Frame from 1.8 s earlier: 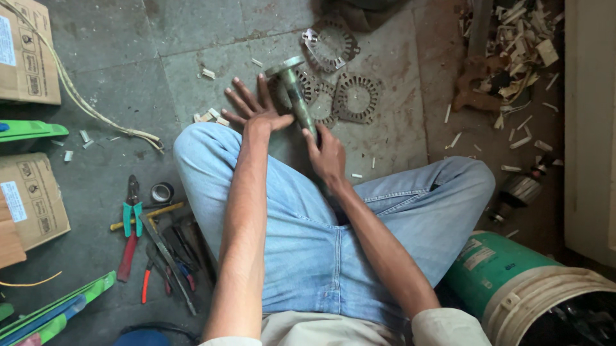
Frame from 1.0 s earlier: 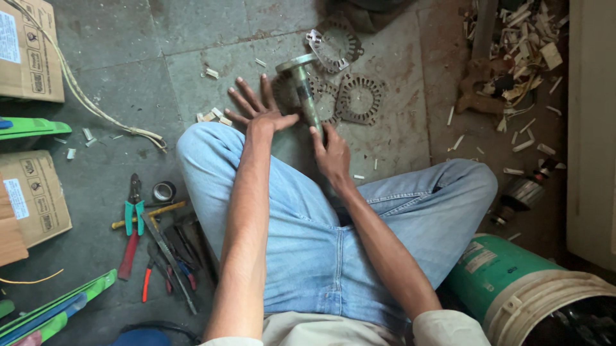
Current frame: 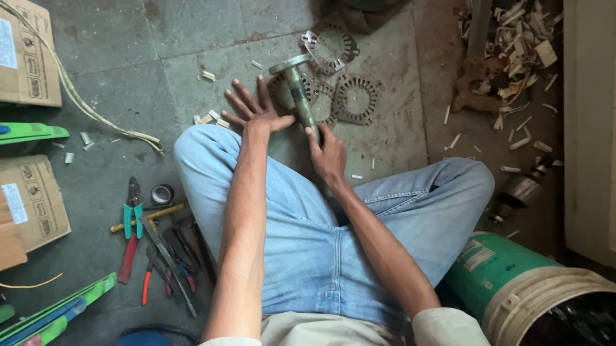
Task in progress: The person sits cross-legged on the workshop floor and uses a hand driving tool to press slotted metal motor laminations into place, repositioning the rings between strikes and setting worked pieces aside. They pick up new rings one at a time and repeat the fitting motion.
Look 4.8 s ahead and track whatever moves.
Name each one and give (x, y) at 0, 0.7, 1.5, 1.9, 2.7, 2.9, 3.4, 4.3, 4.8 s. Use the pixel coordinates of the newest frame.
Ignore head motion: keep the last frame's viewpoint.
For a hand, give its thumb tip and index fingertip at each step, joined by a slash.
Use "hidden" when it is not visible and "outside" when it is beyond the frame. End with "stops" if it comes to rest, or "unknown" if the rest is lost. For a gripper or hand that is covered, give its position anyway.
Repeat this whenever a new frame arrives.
metal driving tool with disc head: (301, 96) (364, 89) (393, 133) (387, 134) (374, 130) (376, 133) (373, 131) stops
square slotted motor lamination: (291, 93) (291, 93) (294, 85) (288, 71) (265, 82) stops
square slotted motor lamination: (355, 100) (355, 100) (355, 100) (355, 100) (355, 100) (355, 100) (340, 112) (314, 129) (314, 129)
bent shiny slotted lamination: (329, 46) (329, 46) (329, 46) (329, 46) (329, 46) (329, 46) (329, 46) (322, 53) (341, 68)
left hand: (297, 118)/(256, 76) (307, 112)/(255, 69) (299, 90)/(281, 82) (275, 70)/(282, 79) (286, 93)/(270, 78) (316, 113)/(314, 74) (325, 126)/(337, 112) (306, 68)/(319, 40) (343, 51)/(333, 62)
right hand: (308, 129)/(317, 126) (347, 135)/(352, 134) (386, 147)/(372, 145) (377, 146)/(365, 146) (360, 140)/(350, 145) (360, 141)/(350, 145) (357, 140)/(349, 144) (352, 137)/(341, 147) (356, 138)/(346, 142)

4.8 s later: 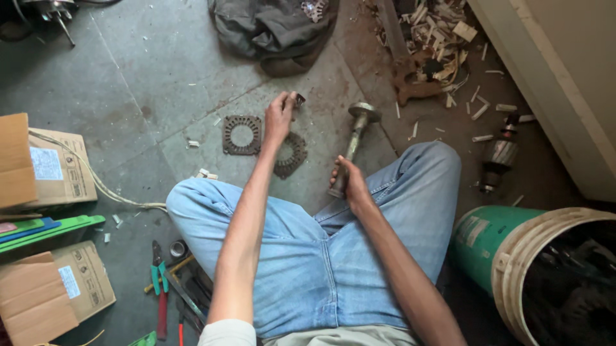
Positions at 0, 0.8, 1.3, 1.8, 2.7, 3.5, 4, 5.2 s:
metal driving tool with disc head: (352, 146) (352, 148) (352, 146) (351, 146) (370, 144) (353, 130) (351, 131) (364, 131)
bent shiny slotted lamination: (295, 101) (298, 104) (317, 124) (319, 129) (319, 112) stops
left hand: (298, 88)/(297, 99) (291, 79)/(301, 105) (305, 104)/(315, 115) (309, 146)/(310, 103) (316, 113)/(311, 112) (320, 113)/(315, 112) (318, 112)/(316, 110) (315, 110)/(311, 109)
right hand: (340, 154)/(335, 160) (337, 157)/(336, 163) (339, 154)/(335, 160) (337, 154)/(334, 161) (365, 149)/(353, 166) (350, 153)/(348, 165) (347, 152)/(346, 161) (361, 153)/(357, 168)

